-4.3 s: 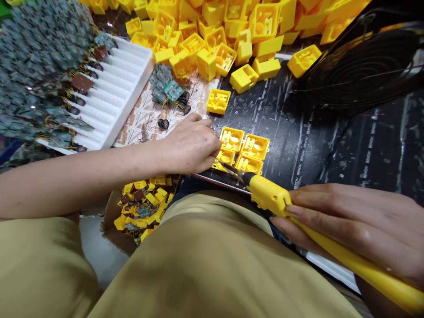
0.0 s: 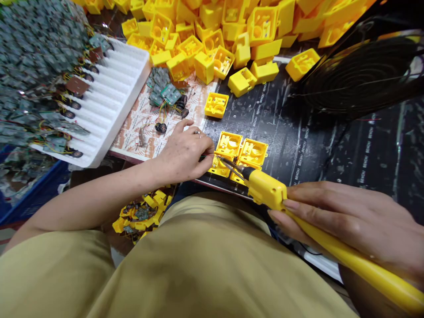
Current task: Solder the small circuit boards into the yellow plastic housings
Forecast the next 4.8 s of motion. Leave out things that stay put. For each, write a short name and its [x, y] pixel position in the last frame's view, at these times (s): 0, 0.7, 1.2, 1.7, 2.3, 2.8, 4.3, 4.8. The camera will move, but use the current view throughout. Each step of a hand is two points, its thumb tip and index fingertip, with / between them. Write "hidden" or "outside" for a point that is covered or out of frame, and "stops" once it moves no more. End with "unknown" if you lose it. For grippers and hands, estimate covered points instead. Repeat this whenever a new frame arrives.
yellow soldering gun: [282, 202] [285, 204] [276, 201] [336, 178] [335, 193] [293, 212] hidden hidden
left hand: [210, 154]/[207, 155] [210, 156]/[206, 157] [212, 156]/[207, 157] [210, 156]/[207, 156] [211, 154]/[209, 157] [209, 161]/[204, 165] [211, 164]/[207, 163] [183, 101]/[178, 103]
right hand: [275, 209]/[281, 210] [280, 209]/[286, 209] [272, 208]/[280, 207] [357, 173]/[367, 147] [332, 201]/[352, 199] [291, 223]/[294, 217] unknown

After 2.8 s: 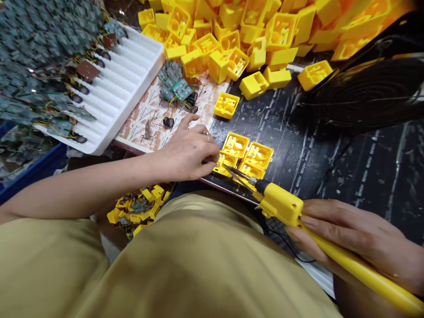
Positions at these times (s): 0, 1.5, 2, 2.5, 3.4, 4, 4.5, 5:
yellow soldering gun: [295, 216] hidden hidden [320, 143] [249, 155] [266, 179] [287, 210] hidden
left hand: [214, 160]/[209, 163] [216, 162]/[212, 161] [194, 97]/[188, 99] [218, 159]/[205, 156] [216, 153]/[210, 156] stops

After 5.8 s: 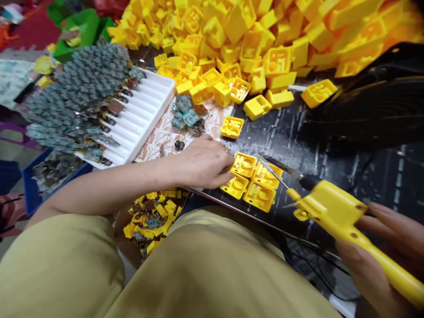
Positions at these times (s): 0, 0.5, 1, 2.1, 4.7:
yellow soldering gun: hidden [365, 206] [335, 172] [310, 179] hidden
small green circuit board with wires: hidden [187, 83] [254, 150] [259, 180] hidden
left hand: [224, 166]/[214, 167] [189, 82]/[190, 88] [241, 101]/[249, 120] [291, 169]/[269, 166] [230, 169]/[225, 169]

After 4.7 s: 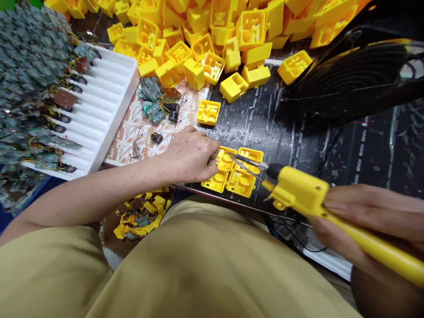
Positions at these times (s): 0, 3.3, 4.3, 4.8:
yellow soldering gun: hidden [298, 166] [305, 186] [309, 197]
left hand: [211, 161]/[206, 160] [143, 138]/[143, 134] [224, 150]/[221, 154] [224, 148]/[220, 152]

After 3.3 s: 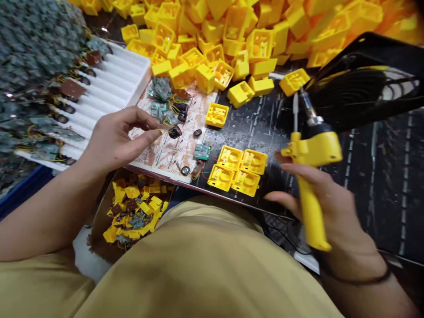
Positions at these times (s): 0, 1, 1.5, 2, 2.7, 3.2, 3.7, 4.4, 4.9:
yellow soldering gun: [304, 166] [312, 184] [316, 194] [334, 197] [334, 202] [358, 179] [277, 155] [283, 150] [285, 149]
small brown circuit board with buzzer: [166, 124] hidden hidden hidden hidden [227, 153] [228, 151] hidden hidden
left hand: [157, 132]/[156, 130] [233, 151]/[228, 154] [232, 149]/[226, 152] [231, 149]/[227, 152] [234, 152]/[231, 154] [231, 145]/[233, 151] [238, 146]/[233, 147] [238, 149]/[235, 150] [234, 148]/[229, 150]

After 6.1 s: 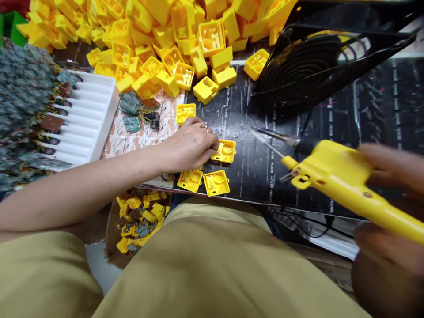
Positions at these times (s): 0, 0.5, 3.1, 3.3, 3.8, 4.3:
yellow soldering gun: [266, 160] [288, 191] hidden [290, 165] [246, 155] [235, 157]
yellow plastic housing: [217, 183] [217, 183] [217, 183] [217, 183] [224, 168] [217, 170]
left hand: [212, 148]/[209, 152] [212, 146]/[206, 150] [187, 108]/[191, 108] [159, 115]/[167, 117] [164, 130]/[175, 128] [156, 152]/[165, 146]

